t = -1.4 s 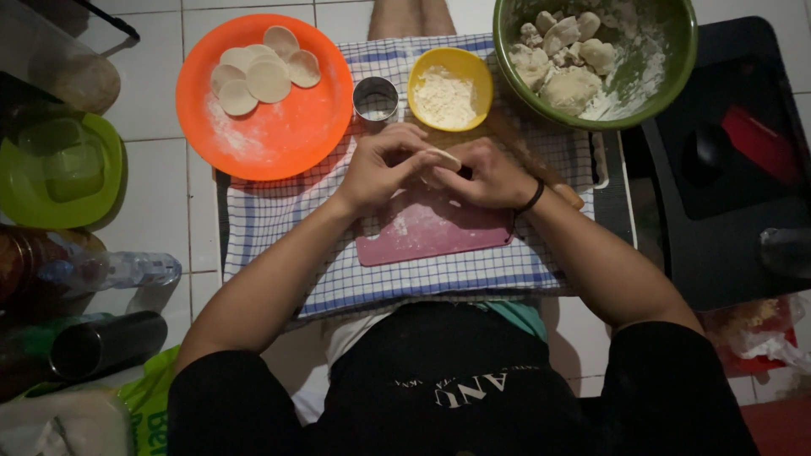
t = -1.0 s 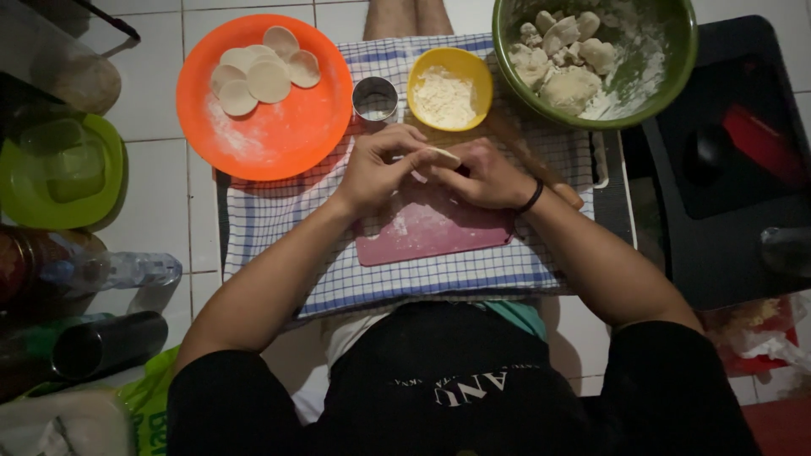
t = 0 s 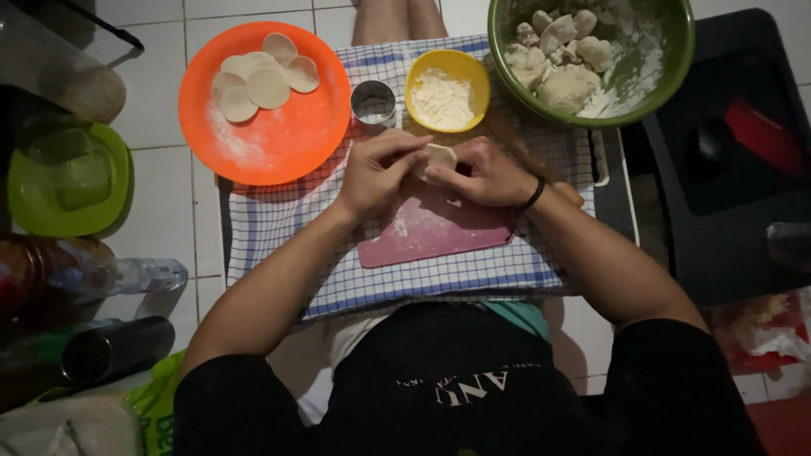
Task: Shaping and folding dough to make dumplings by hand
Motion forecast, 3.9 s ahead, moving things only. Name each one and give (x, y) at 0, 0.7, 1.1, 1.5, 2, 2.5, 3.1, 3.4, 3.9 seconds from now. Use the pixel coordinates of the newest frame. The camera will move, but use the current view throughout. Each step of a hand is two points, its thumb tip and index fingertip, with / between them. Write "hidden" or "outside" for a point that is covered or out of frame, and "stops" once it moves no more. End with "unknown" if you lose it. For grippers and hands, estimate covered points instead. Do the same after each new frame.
left hand: (429, 157)/(430, 142) (430, 166)/(428, 159) (438, 165)/(436, 142) (432, 159)/(431, 158) (435, 167)/(434, 161) (433, 161)/(431, 155) (430, 152)/(427, 154) (440, 162)/(439, 152) (425, 141)/(430, 139)
right hand: (431, 175)/(455, 190) (430, 181)/(454, 191) (436, 175)/(455, 187) (429, 183)/(453, 192) (435, 177)/(457, 187) (426, 177)/(450, 188) (426, 179)/(444, 186) (445, 155)/(454, 170) (432, 166)/(448, 182)

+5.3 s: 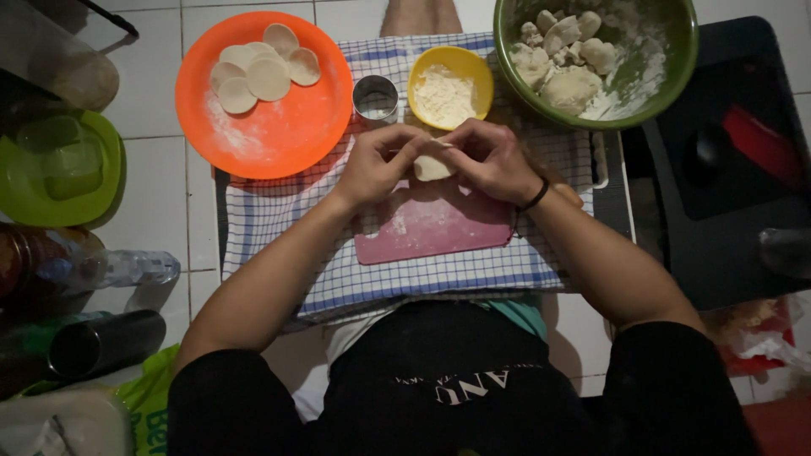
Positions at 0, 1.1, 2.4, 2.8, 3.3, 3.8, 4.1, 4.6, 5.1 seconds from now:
left hand: (427, 142)/(434, 138) (426, 139)/(430, 138) (425, 144)/(429, 143) (422, 147)/(430, 146) (428, 157)/(430, 143) (432, 170)/(432, 142) (430, 171)/(431, 146) (431, 164)/(430, 155) (424, 153)/(428, 155)
right hand: (443, 155)/(440, 146) (436, 162)/(432, 138) (440, 151)/(439, 141) (436, 156)/(441, 150) (440, 147)/(443, 150) (435, 158)/(445, 181) (436, 159)/(448, 179) (444, 154)/(451, 177) (426, 173)/(443, 185)

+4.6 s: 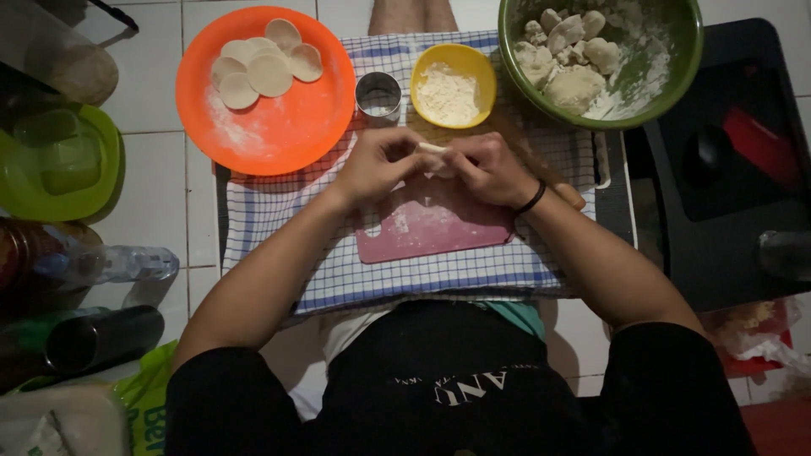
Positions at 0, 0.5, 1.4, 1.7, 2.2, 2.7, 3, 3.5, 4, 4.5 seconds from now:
left hand: (433, 160)/(432, 151) (426, 149)/(430, 151) (428, 156)/(434, 156) (422, 147)/(427, 152) (432, 168)/(430, 161) (440, 167)/(441, 151) (438, 163)/(436, 161) (439, 150)/(438, 152) (441, 152)/(440, 152) (443, 159)/(440, 157)
right hand: (447, 150)/(453, 173) (428, 169)/(446, 181) (437, 170)/(459, 184) (424, 176)/(450, 184) (434, 180)/(443, 182) (436, 174)/(455, 182) (437, 178)/(455, 181) (432, 161)/(446, 169) (435, 159)/(446, 167) (436, 157)/(440, 157)

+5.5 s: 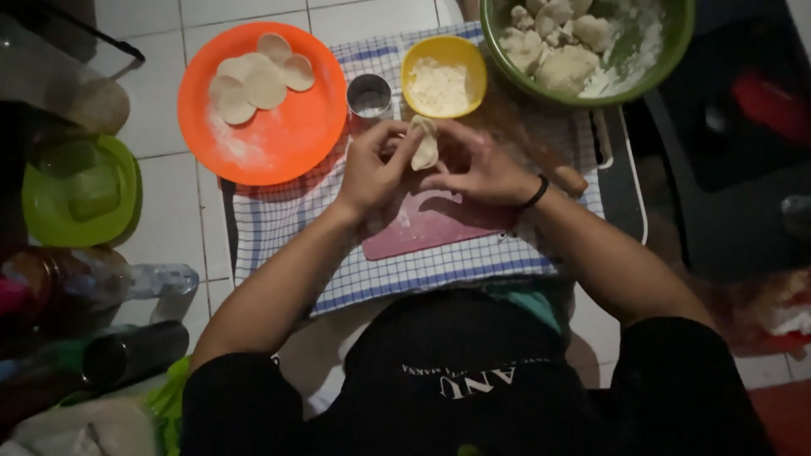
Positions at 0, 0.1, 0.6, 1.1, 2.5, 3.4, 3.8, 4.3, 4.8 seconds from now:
small flattened piece of dough: (423, 144) (427, 147) (434, 144) (437, 146) (434, 157) (428, 159) (427, 162) stops
left hand: (435, 134)/(439, 134) (432, 137)/(434, 133) (432, 166)/(429, 139) (438, 166)/(434, 140) (427, 155)/(428, 152) (418, 149)/(422, 145) (431, 169)/(427, 156) (433, 158)/(435, 150) (429, 151)/(431, 155)
right hand: (421, 190)/(417, 133) (425, 184)/(421, 132) (438, 158)/(436, 136) (434, 151)/(438, 149) (427, 165)/(438, 179) (422, 174)/(428, 176) (425, 183)/(430, 175) (428, 176)/(445, 184) (422, 180)/(440, 180)

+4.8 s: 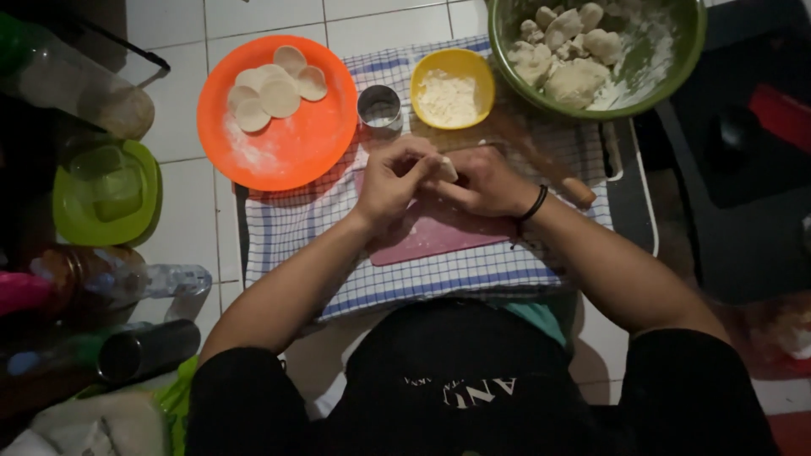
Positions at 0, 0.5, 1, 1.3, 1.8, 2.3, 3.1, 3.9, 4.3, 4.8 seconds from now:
small flattened piece of dough: (444, 170) (438, 167) (441, 163) (444, 165) (444, 164) (442, 156) (444, 158) (436, 159) (434, 162) (428, 165)
left hand: (439, 160)/(441, 163) (449, 170)/(446, 160) (441, 167)/(441, 158) (444, 165)/(443, 163) (438, 153)/(442, 164) (439, 155)/(445, 137) (432, 149)/(438, 147) (438, 159)/(439, 155) (435, 150)/(441, 147) (426, 151)/(430, 147)
right hand: (432, 187)/(450, 187) (437, 184)/(447, 184) (435, 180)/(453, 188) (434, 181)/(451, 187) (433, 178)/(457, 192) (437, 172)/(469, 187) (441, 167)/(460, 186) (437, 171)/(449, 186) (430, 178)/(440, 174) (434, 445)/(434, 452)

